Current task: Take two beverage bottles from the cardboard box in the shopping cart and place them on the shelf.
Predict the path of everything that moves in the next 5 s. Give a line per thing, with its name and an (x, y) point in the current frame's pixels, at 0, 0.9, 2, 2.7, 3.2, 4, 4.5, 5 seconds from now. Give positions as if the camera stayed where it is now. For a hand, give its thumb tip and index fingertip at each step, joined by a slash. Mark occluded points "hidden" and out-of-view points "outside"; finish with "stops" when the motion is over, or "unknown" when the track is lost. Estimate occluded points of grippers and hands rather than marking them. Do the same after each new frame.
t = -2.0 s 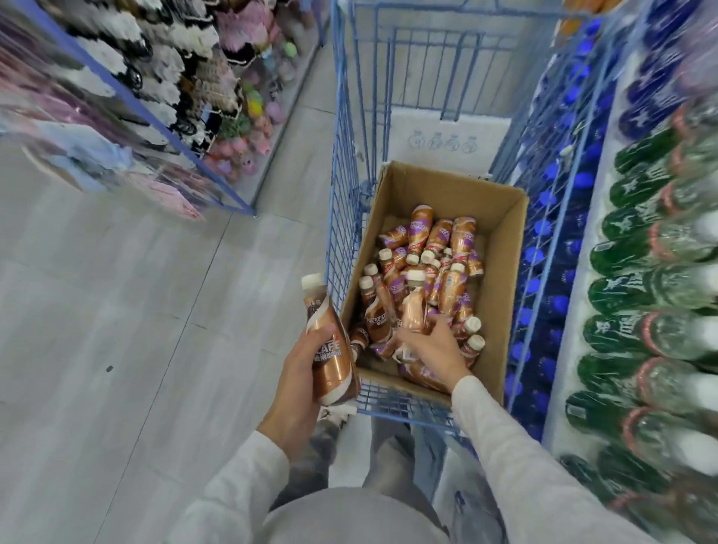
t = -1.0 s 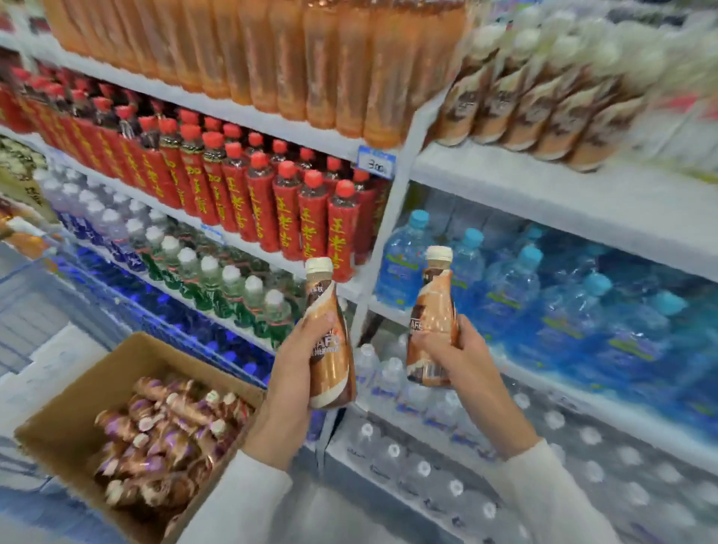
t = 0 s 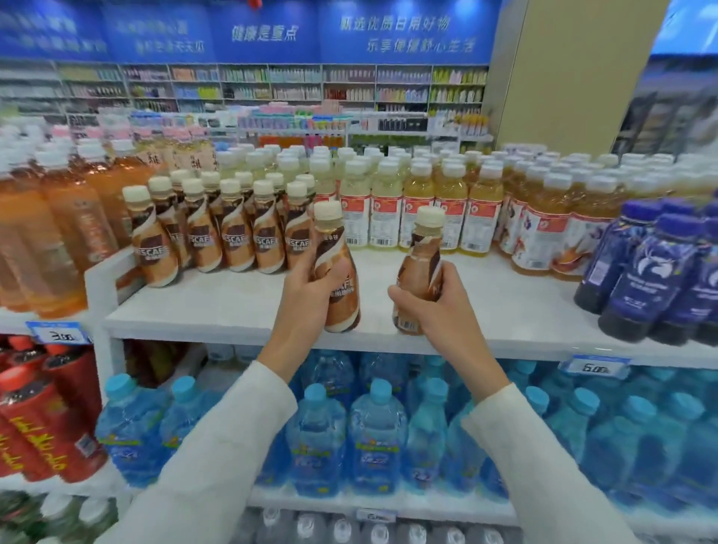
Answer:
brown Nescafe coffee bottle: (335, 269) (342, 264) (273, 264) (174, 243) (172, 236) (171, 233) (171, 233) (174, 239)
brown Nescafe coffee bottle: (418, 271) (404, 265) (307, 262) (204, 244) (199, 235) (203, 233) (203, 234) (208, 238)
left hand: (346, 260)/(334, 239) (356, 304)/(338, 272) (298, 303)/(278, 276) (200, 278)/(171, 262) (197, 265)/(171, 254) (197, 262)/(171, 259) (197, 267)/(173, 263) (176, 318)/(165, 307)
right hand: (390, 285)/(412, 270) (383, 306)/(411, 273) (293, 310)/(336, 283) (207, 283)/(241, 258) (206, 271)/(237, 251) (208, 269)/(239, 248) (207, 270)/(240, 251) (218, 314)/(238, 289)

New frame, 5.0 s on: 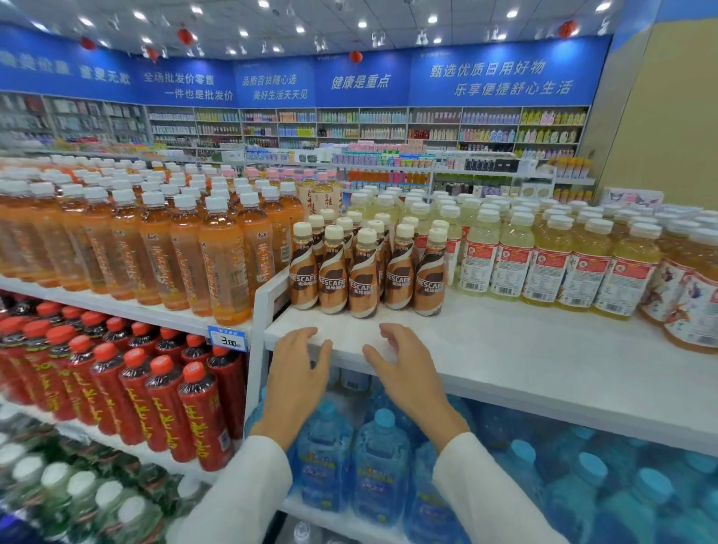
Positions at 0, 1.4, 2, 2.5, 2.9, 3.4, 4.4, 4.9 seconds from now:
left hand: (328, 342)/(316, 329) outside outside outside outside outside outside outside
right hand: (367, 345)/(380, 323) outside outside outside outside outside outside outside

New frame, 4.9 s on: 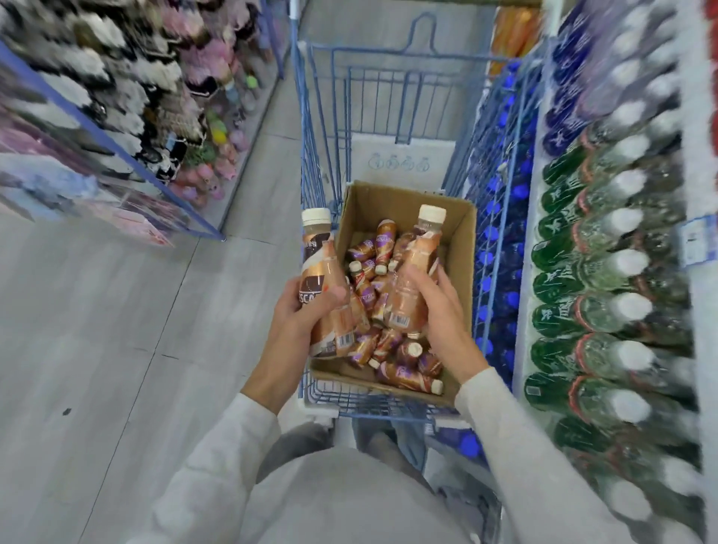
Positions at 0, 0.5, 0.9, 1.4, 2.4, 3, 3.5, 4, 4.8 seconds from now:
brown Nescafe coffee bottle: (325, 286) (398, 381) outside hidden hidden hidden hidden hidden hidden
brown Nescafe coffee bottle: (413, 271) (518, 454) outside hidden hidden hidden hidden hidden hidden
left hand: (344, 293)/(330, 275) (415, 421)/(415, 354) outside unknown
right hand: (406, 265)/(408, 250) (511, 451)/(515, 385) outside unknown

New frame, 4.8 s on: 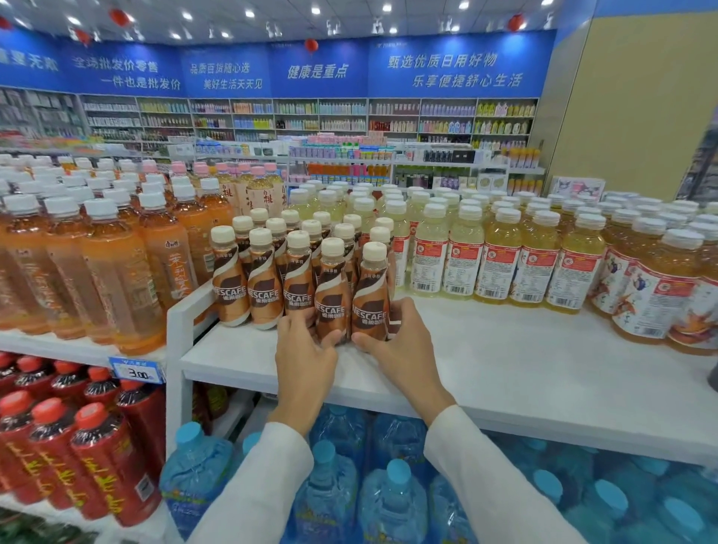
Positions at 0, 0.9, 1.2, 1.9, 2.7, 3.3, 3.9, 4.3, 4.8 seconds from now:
left hand: (338, 330)/(319, 311) (344, 320)/(322, 309) (345, 319)/(322, 308) (346, 318)/(325, 315) (331, 339)/(313, 330) outside/(198, 543) outside outside outside
right hand: (352, 333)/(382, 307) (354, 323)/(384, 296) (355, 322)/(384, 297) (354, 323)/(384, 296) (371, 352)/(397, 325) outside/(352, 500) outside outside outside

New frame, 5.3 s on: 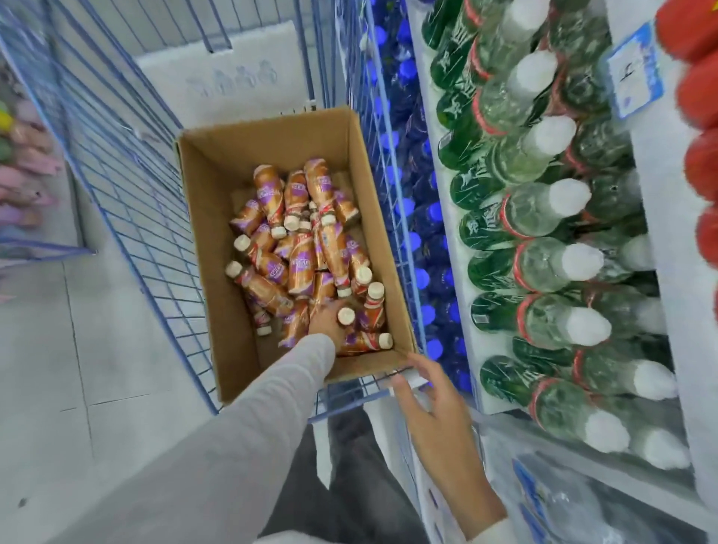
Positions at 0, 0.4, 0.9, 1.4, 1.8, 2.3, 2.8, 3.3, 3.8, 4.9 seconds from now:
purple-and-brown Nescafe bottle: (344, 321) (308, 312) (195, 345) (133, 371) (121, 420) outside hidden hidden hidden hidden
purple-and-brown Nescafe bottle: (260, 288) (260, 288) (255, 284) (263, 285) (285, 311) outside hidden hidden hidden hidden
left hand: (349, 324)/(351, 303) (319, 316)/(307, 301) (180, 322)/(191, 312) (108, 348)/(135, 333) (106, 379)/(156, 344) outside unknown
right hand: (398, 376)/(406, 352) (364, 352)/(370, 328) (249, 294)/(270, 286) (245, 310)/(267, 275) (241, 353)/(291, 312) outside unknown

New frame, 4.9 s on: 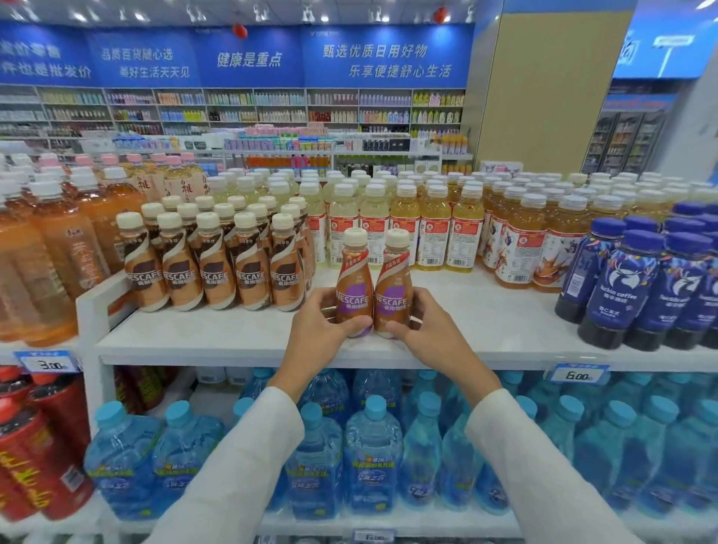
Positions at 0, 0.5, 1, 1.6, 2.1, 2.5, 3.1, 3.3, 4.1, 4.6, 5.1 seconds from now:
purple-and-brown Nescafe bottle: (355, 283) (353, 278) (351, 243) (351, 238) (349, 242) (349, 242) (349, 242) (349, 242) hidden hidden hidden
purple-and-brown Nescafe bottle: (393, 284) (391, 278) (381, 243) (379, 239) (378, 241) (378, 241) (378, 241) (378, 241) hidden hidden hidden
left hand: (371, 319)/(343, 290) (367, 311)/(343, 286) (364, 270)/(350, 260) (363, 263)/(343, 257) (356, 285)/(337, 269) (341, 331)/(335, 311) outside outside unknown
right hand: (382, 327)/(396, 295) (376, 314)/(396, 288) (371, 273)/(384, 253) (372, 269)/(386, 254) (385, 279)/(398, 261) (434, 330)/(434, 313) outside outside outside outside outside

